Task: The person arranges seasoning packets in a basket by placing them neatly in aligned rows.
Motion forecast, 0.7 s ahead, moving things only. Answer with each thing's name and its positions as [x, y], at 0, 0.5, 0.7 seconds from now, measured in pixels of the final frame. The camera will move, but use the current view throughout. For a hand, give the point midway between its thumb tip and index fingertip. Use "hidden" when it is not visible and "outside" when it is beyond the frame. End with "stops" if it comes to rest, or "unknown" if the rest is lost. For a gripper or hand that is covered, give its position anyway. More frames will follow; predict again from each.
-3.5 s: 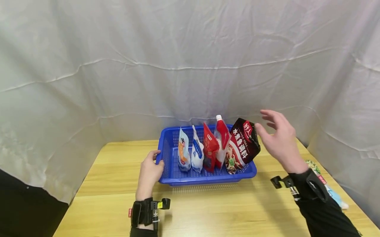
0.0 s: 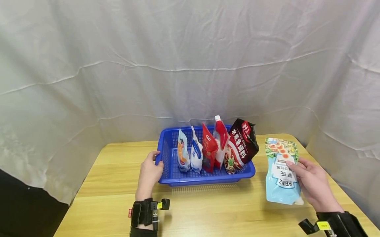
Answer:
light blue Heinz salad dressing pouch: [283, 172] [256, 170] [241, 171]
right hand: [291, 159] [266, 153] [251, 152]

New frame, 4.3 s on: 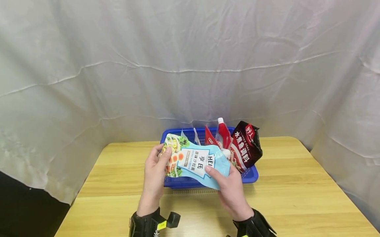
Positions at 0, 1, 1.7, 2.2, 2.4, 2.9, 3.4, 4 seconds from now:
light blue Heinz salad dressing pouch: [194, 161] [203, 173] [204, 184] [203, 180] [201, 173] [194, 157] [196, 156] [199, 157]
left hand: [171, 146] [175, 155] [198, 180] [196, 178] [193, 171] [186, 159] [188, 162] [190, 159]
right hand: [210, 162] [219, 164] [216, 172] [219, 164] [222, 157] [213, 159] [201, 167] [203, 168]

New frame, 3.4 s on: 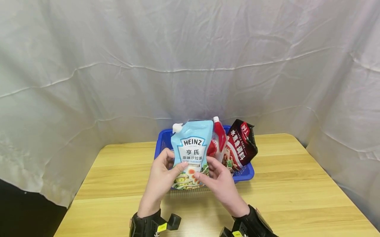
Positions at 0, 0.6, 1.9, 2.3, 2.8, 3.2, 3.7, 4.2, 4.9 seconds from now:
light blue Heinz salad dressing pouch: [192, 155] [195, 156] [187, 170] [185, 169] [173, 160] [165, 157] [165, 156] [168, 156] [171, 158]
left hand: [183, 162] [186, 158] [190, 159] [185, 159] [167, 150] [157, 144] [158, 141] [165, 141] [171, 145]
right hand: [197, 165] [199, 167] [191, 179] [191, 178] [228, 152] [272, 138] [260, 149] [253, 156] [251, 157]

